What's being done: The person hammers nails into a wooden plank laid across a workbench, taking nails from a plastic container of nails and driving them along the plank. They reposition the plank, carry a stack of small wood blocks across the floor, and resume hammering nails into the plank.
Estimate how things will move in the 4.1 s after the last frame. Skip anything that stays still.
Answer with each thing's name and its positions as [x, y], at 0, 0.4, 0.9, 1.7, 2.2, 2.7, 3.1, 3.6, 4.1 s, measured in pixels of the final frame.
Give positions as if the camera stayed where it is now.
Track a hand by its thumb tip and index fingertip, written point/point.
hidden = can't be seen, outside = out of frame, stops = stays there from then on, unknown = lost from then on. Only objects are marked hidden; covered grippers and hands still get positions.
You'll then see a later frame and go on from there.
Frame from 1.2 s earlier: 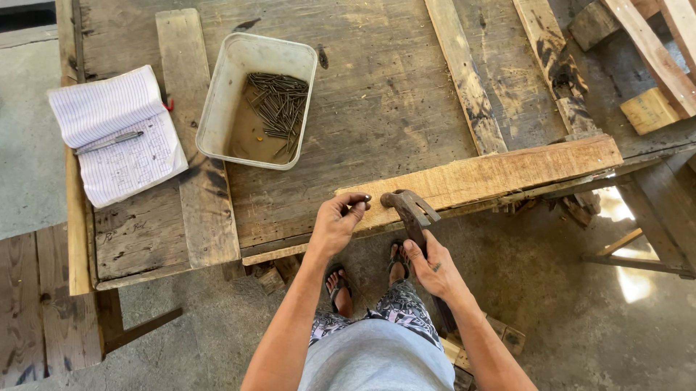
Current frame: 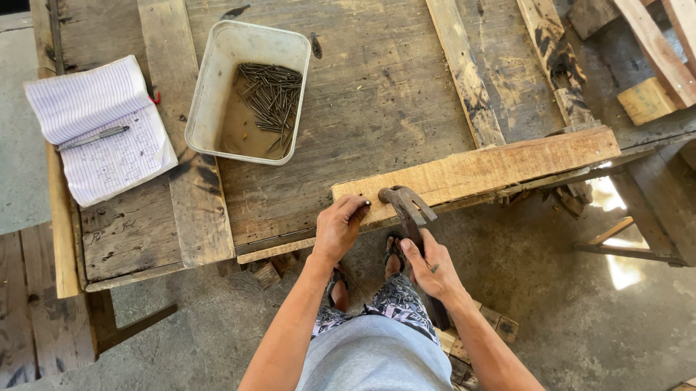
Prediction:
claw hammer: [419, 239] [455, 251] [436, 250] [441, 278] [426, 285] [427, 286] [432, 292] [460, 283] [460, 266]
left hand: [366, 208]/[366, 201] [371, 209]/[370, 204] [362, 210]/[366, 197] [357, 196]/[349, 182] [357, 197]/[351, 184] [358, 198]/[353, 185] [360, 202]/[357, 187] [363, 201]/[337, 177] [366, 200]/[359, 183]
right hand: [403, 238]/[408, 245] [444, 270]/[430, 264] [429, 259]/[424, 263] [446, 266]/[430, 276] [432, 262]/[414, 279] [430, 258]/[414, 276] [436, 265]/[419, 282] [461, 281]/[450, 292] [471, 247]/[451, 258]

